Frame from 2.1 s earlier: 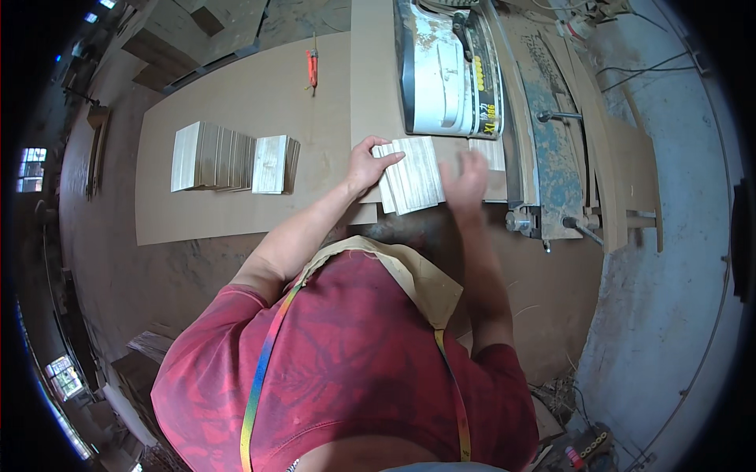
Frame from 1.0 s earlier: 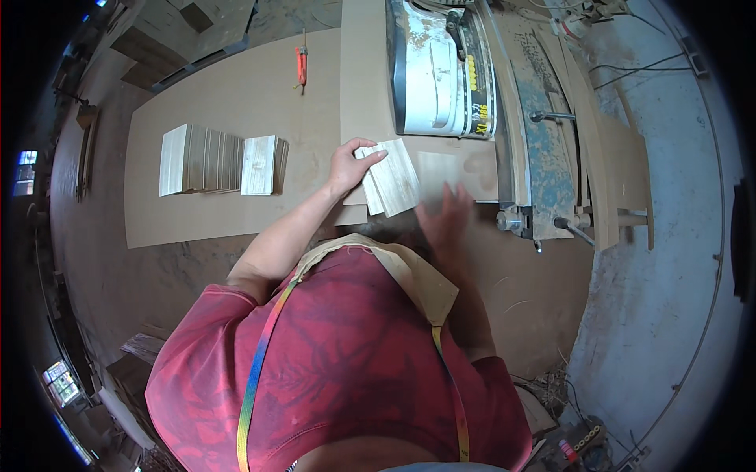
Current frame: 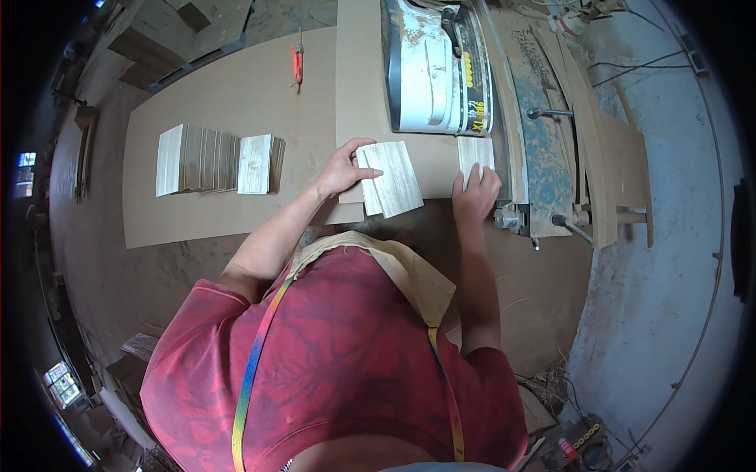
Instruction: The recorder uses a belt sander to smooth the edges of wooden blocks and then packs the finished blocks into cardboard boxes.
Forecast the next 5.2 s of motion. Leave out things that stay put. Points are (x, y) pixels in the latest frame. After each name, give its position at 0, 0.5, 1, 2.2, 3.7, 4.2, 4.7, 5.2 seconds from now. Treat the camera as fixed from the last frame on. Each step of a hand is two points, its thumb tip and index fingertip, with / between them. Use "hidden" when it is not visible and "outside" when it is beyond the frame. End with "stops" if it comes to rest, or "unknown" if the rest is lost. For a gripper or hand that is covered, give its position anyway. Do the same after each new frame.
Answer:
thin wooden board: (475, 157) (477, 141) hidden hidden hidden hidden hidden hidden
thin wooden board: hidden (413, 171) (476, 149) hidden hidden hidden hidden hidden
thin wooden board with dark marks: hidden hidden hidden hidden (401, 185) (431, 179) (484, 168) (512, 175)
left hand: (379, 170)/(374, 149) (383, 156)/(375, 147) (389, 156)/(379, 148) (386, 155)/(380, 150) (387, 162)/(385, 162) (408, 161)/(409, 160) (382, 178)/(383, 181) (368, 197)/(371, 200)
right hand: (461, 177)/(475, 165) (401, 198)/(421, 177) (448, 154)/(467, 142) (450, 151)/(465, 138) (457, 162)/(468, 148) (415, 203)/(434, 182) (471, 178)/(482, 167) (501, 188)/(508, 178)

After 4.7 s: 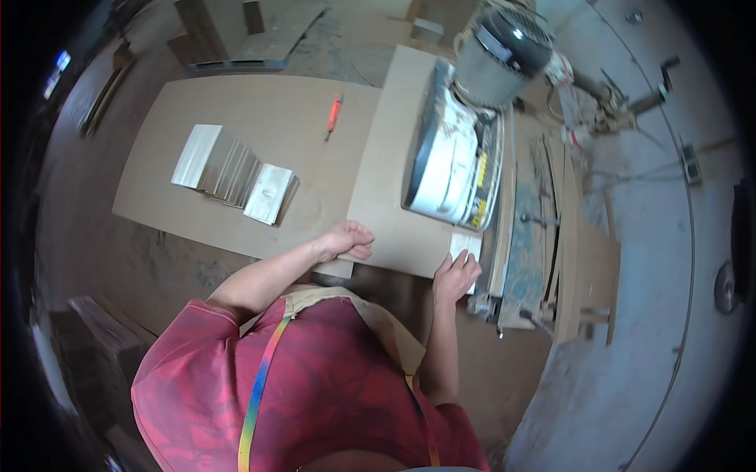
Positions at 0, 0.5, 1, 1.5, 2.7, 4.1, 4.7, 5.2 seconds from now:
thin wooden board with dark marks: (465, 250) (490, 261) (501, 266) (502, 243) hidden hidden hidden hidden
neat stack of wooden boards: (201, 157) (201, 157) (201, 157) (201, 157) (241, 167) (284, 179) (399, 236) (426, 234)
left hand: (370, 236)/(369, 240) (352, 251)/(354, 254) (347, 257)/(349, 260) (319, 236)/(321, 241) (275, 178)/(277, 190) (291, 181)/(287, 182) (387, 226)/(387, 235) (400, 236)/(391, 245)
right hand: (451, 256)/(464, 249) (477, 271)/(485, 263) (485, 273)/(498, 271) (481, 259)/(492, 252) (277, 197)/(294, 197) (309, 195)/(330, 184) (412, 247)/(411, 235) (474, 249)/(458, 247)

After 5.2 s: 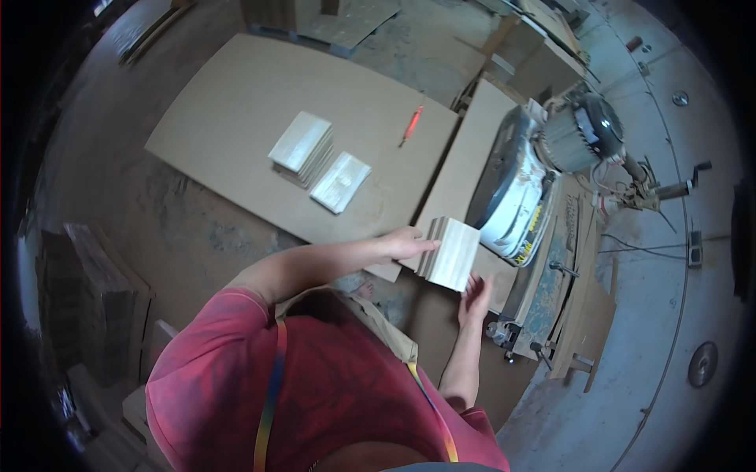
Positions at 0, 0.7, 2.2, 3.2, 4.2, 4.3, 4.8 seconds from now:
neat stack of wooden boards: (449, 253) (472, 267) stops
left hand: (426, 247)/(413, 254) (240, 282)/(247, 286) (187, 160)/(188, 166) (248, 92)/(241, 99) (376, 93)/(367, 94) (402, 102)/(394, 102) (489, 157)/(477, 158)
right hand: (486, 277)/(472, 272) (335, 247)/(337, 253) (327, 173)/(331, 181) (324, 216)/(319, 225) (404, 159)/(396, 166) (421, 172)/(411, 178) (467, 230)/(457, 231)

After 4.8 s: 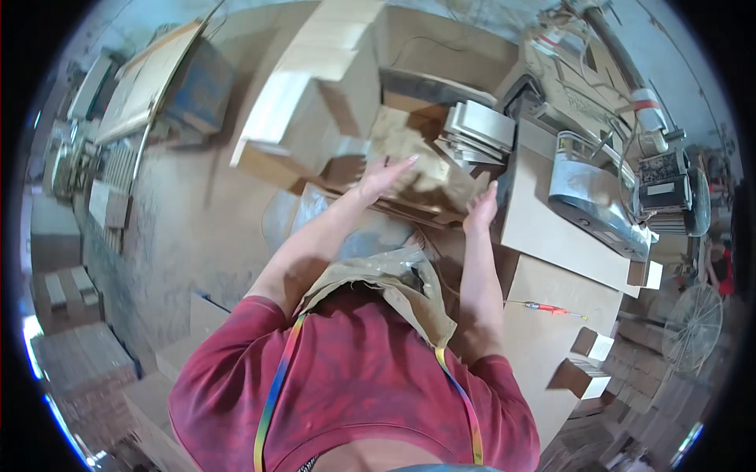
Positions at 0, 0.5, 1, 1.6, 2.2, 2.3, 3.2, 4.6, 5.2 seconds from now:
stack of pale wooden boards: (482, 130) (481, 128) (470, 127) (468, 123) (458, 125) (455, 123) (464, 110) (584, 175) (569, 187)
left hand: (415, 158)/(399, 165) (449, 140)/(425, 148) (453, 162)/(422, 157) (432, 157)/(427, 156) (418, 153)/(408, 159) (415, 153)/(408, 159) (387, 160)/(395, 146) (488, 215)/(505, 183) (487, 215)/(502, 188)
right hand: (498, 181)/(484, 184) (493, 174)/(475, 174) (476, 192)/(469, 189) (465, 185)/(456, 182) (456, 180)/(445, 178) (452, 178)/(440, 179) (431, 186)/(460, 177) (446, 263)/(521, 263) (442, 268)/(514, 264)

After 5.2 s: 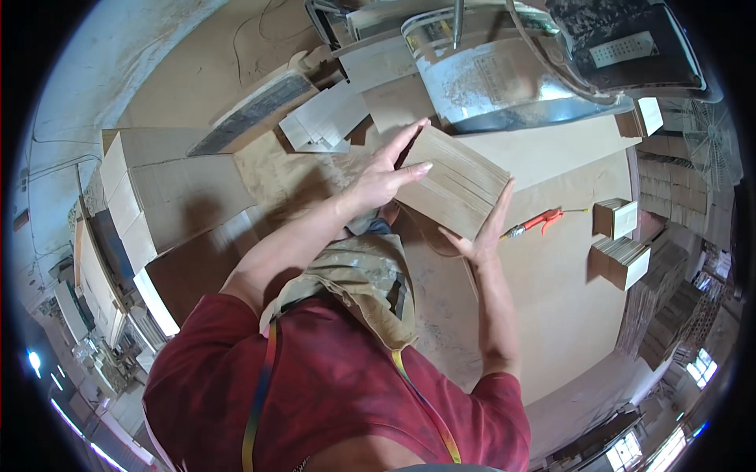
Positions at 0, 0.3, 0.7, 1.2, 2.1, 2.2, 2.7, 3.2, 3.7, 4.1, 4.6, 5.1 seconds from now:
stack of pale wooden boards: (454, 182) (447, 181) (443, 180) (458, 172) (261, 251) (258, 252) (236, 262) (220, 261) stops
loose stack of pale wooden boards: (324, 119) (324, 119) (324, 119) (324, 119) (324, 119) (324, 119) (324, 119) (324, 119) (324, 119) (323, 132) (314, 144) (317, 155)
left hand: (429, 168)/(426, 122) (429, 157)/(426, 122) (445, 151)/(436, 120) (492, 144)/(478, 118) (350, 232)/(361, 221) (346, 222)/(356, 212) (321, 229)/(331, 217) (389, 262)/(398, 260) (411, 145)/(404, 144) (393, 137)/(407, 146) (381, 147)/(394, 170) (384, 148)/(399, 165)
right hand: (430, 229)/(494, 181) (453, 235)/(522, 184) (441, 214)/(500, 151) (492, 202)/(507, 136) (355, 194)/(349, 186) (350, 196)/(344, 188) (325, 213)/(333, 206) (426, 132)/(445, 115) (412, 124)/(448, 100) (402, 104)/(429, 89) (389, 134)/(412, 106) (399, 147)/(414, 130)

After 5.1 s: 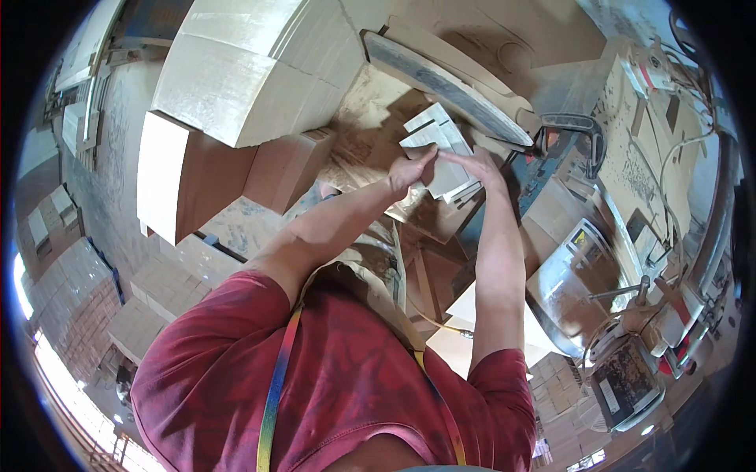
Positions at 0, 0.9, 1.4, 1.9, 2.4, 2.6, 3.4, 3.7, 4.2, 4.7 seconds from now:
loose stack of pale wooden boards: (442, 153) (407, 202) (513, 348) (541, 428) (544, 391) (555, 410) (551, 426) outside (377, 285) (241, 173)
left hand: (437, 149)/(426, 164) (436, 157)/(433, 149) (467, 226)/(504, 155) (446, 209)/(503, 165) (456, 212)/(496, 173) (458, 198)/(494, 169) (468, 203)/(493, 175) (481, 213)/(502, 182) (438, 204)/(439, 154) (311, 161)/(321, 159)
right hand: (443, 156)/(462, 153) (429, 173)/(448, 149) (485, 269)/(534, 247) (459, 244)/(515, 234) (469, 275)/(505, 278) (473, 248)/(497, 239) (455, 243)/(489, 231) (457, 239)/(515, 244) (476, 236)/(505, 219) (349, 130)/(348, 127)

